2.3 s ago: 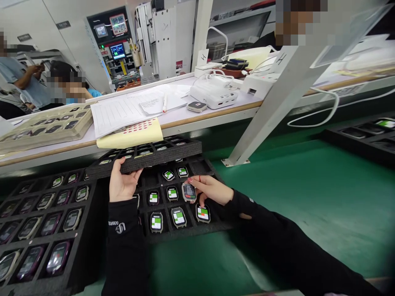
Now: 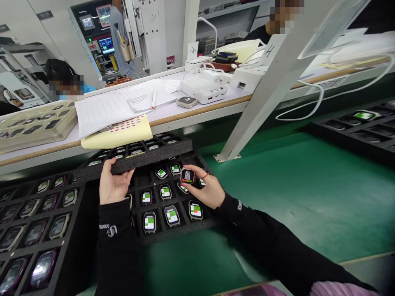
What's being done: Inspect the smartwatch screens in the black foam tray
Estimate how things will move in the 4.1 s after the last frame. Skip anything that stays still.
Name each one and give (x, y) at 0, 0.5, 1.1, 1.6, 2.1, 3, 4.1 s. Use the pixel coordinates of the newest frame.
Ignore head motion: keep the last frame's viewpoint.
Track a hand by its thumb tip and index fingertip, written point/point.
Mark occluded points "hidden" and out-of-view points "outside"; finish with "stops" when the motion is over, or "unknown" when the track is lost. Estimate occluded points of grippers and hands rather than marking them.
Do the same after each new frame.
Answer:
smartwatch: (187, 176) (187, 176) (188, 173) (199, 183) (193, 185) (139, 178) (146, 178)
left hand: (118, 159)/(116, 158) (119, 159)/(116, 158) (119, 159)/(117, 158) (115, 159)/(113, 158) (110, 161)/(109, 159) stops
right hand: (184, 182)/(183, 168) (184, 183)/(183, 168) (187, 179)/(184, 166) (198, 173)/(192, 175) (191, 192)/(186, 174) (142, 184)/(137, 170) (219, 157)/(212, 159)

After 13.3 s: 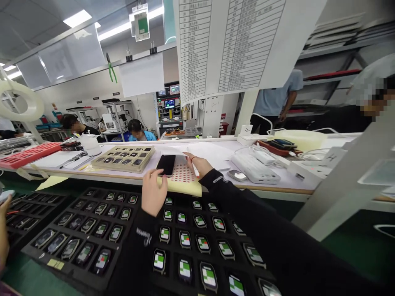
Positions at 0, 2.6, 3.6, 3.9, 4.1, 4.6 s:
white pen: (193, 164) (198, 164) (198, 155) (200, 143) (201, 144) (191, 159)
white printed paper form: (176, 153) (176, 162) stops
left hand: (163, 177)/(163, 171) (168, 174)/(152, 156) (149, 222)/(156, 222) stops
right hand: (188, 160)/(183, 154) (190, 155)/(189, 157) (192, 154)/(191, 152) (198, 152)/(194, 147) (198, 152)/(194, 147) (187, 160)/(186, 154)

